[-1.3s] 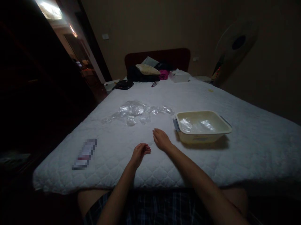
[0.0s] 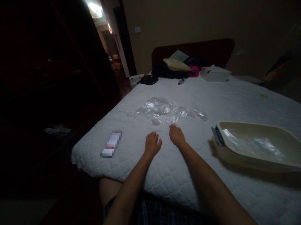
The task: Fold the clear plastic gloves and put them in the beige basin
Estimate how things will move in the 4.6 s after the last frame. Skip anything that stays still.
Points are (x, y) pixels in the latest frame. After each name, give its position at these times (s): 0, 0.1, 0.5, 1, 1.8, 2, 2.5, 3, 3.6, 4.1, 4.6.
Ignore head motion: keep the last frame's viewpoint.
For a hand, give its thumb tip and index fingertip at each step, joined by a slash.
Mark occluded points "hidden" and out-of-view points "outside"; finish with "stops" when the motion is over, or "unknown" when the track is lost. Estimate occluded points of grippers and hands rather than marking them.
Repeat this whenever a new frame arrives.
clear plastic glove: (172, 120) (172, 121) (171, 133) (172, 139) (174, 146) (175, 146) (175, 145) (173, 147) (169, 149) (177, 148) (177, 150)
left hand: (160, 140)/(160, 136) (160, 140)/(160, 136) (163, 141)/(162, 137) (174, 142)/(174, 141) (174, 144)/(172, 141) (173, 142)/(172, 141) (171, 141)/(172, 141) (169, 140)/(169, 140) (167, 139)/(167, 140) (165, 138)/(168, 140) (167, 138)/(172, 141)
right hand: (171, 131)/(170, 125) (171, 132)/(170, 127) (174, 137)/(173, 139) (178, 139)/(177, 143) (177, 142)/(179, 141) (176, 143)/(177, 144) (180, 143)/(179, 142) (188, 140)/(185, 139) (173, 148)/(174, 146) (191, 141)/(189, 142) (186, 141)/(186, 144)

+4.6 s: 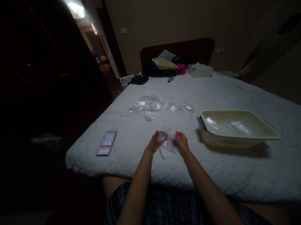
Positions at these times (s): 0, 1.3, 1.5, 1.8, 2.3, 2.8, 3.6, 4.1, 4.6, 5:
clear plastic glove: (168, 140) (161, 139) (163, 139) (171, 137) (166, 140) (167, 139) (172, 153) (169, 160) (174, 156) (169, 153)
left hand: (159, 131)/(164, 133) (157, 135)/(156, 129) (157, 134)/(158, 130) (156, 131)/(161, 131) (151, 129)/(162, 132) (159, 134)/(161, 133) (160, 132)/(162, 134) (164, 135)/(166, 136) (163, 147)/(165, 150) (155, 140)/(156, 143)
right hand: (176, 132)/(176, 134) (170, 136)/(169, 137) (174, 136)/(173, 134) (184, 137)/(180, 132) (175, 135)/(176, 132) (175, 136)/(176, 133) (186, 134)/(182, 136) (185, 135)/(178, 140) (180, 132)/(179, 132) (177, 133)/(178, 135)

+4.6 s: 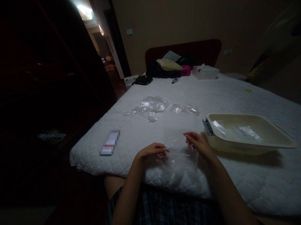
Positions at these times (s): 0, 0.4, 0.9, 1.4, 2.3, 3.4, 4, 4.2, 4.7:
clear plastic glove: (179, 159) (173, 156) (171, 154) (173, 153) (173, 153) (175, 151) stops
left hand: (167, 149)/(169, 152) (159, 142)/(159, 145) (155, 140)/(156, 147) (155, 152)/(153, 153) (156, 154)/(153, 156) (150, 149)/(150, 149) (153, 154)/(156, 152) (153, 154)/(156, 150) (155, 155)/(156, 153)
right hand: (186, 136)/(184, 135) (181, 136)/(182, 138) (181, 137)/(182, 139) (183, 137)/(182, 138) (192, 141)/(192, 139) (150, 170)/(150, 167) (154, 165)/(152, 165) (155, 160)/(153, 160) (157, 156)/(154, 155)

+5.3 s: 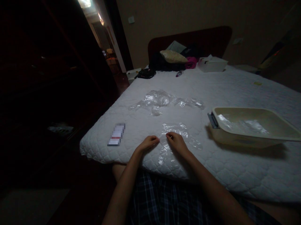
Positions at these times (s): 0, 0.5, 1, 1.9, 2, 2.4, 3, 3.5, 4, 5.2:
left hand: (160, 140)/(159, 143) (161, 141)/(159, 142) (160, 143)/(159, 139) (159, 143)/(160, 142) (159, 143)/(160, 142) (160, 145)/(161, 144) (161, 146)/(160, 146) stops
right hand: (168, 136)/(165, 136) (168, 136)/(167, 135) (167, 137)/(167, 138) (162, 162)/(161, 163) (162, 161)/(161, 162) (166, 146)/(164, 145) (167, 137)/(165, 136) (169, 135)/(167, 133) (169, 137)/(168, 138) (174, 169)/(171, 169)

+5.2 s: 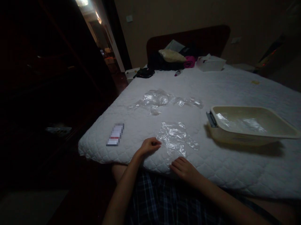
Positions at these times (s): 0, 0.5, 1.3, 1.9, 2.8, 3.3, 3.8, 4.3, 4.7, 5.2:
left hand: (160, 146)/(161, 144) (163, 149)/(165, 144) (165, 149)/(168, 145) (165, 149)/(168, 146) (171, 153)/(175, 148) (172, 153)/(176, 149) (171, 152)/(175, 148) (172, 152)/(175, 149) (180, 154)/(183, 146) (181, 153)/(184, 145)
right hand: (173, 169)/(170, 168) (176, 158)/(171, 155) (169, 135)/(167, 134) (177, 140)/(173, 138) (188, 157)/(183, 155) (181, 139)/(178, 138) (174, 140)/(172, 138) (194, 141)/(191, 139) (200, 145)/(197, 143) (197, 143)/(194, 142)

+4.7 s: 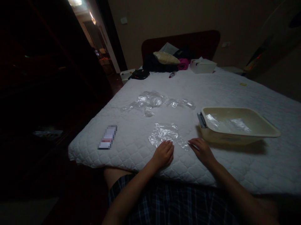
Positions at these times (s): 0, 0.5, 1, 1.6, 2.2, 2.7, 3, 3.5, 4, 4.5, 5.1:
left hand: (172, 155)/(175, 147) (173, 154)/(176, 146) (173, 154)/(176, 146) (172, 154)/(175, 146) (158, 141)/(160, 135) (154, 127)/(153, 129) (155, 128)/(155, 128) (156, 128)/(155, 128) (156, 129)/(155, 127) stops
right hand: (191, 145)/(188, 143) (188, 144)/(185, 142) (176, 134)/(175, 134) (174, 134)/(171, 130) (184, 130)/(184, 130) (179, 130)/(178, 130) (178, 130)/(177, 130) stops

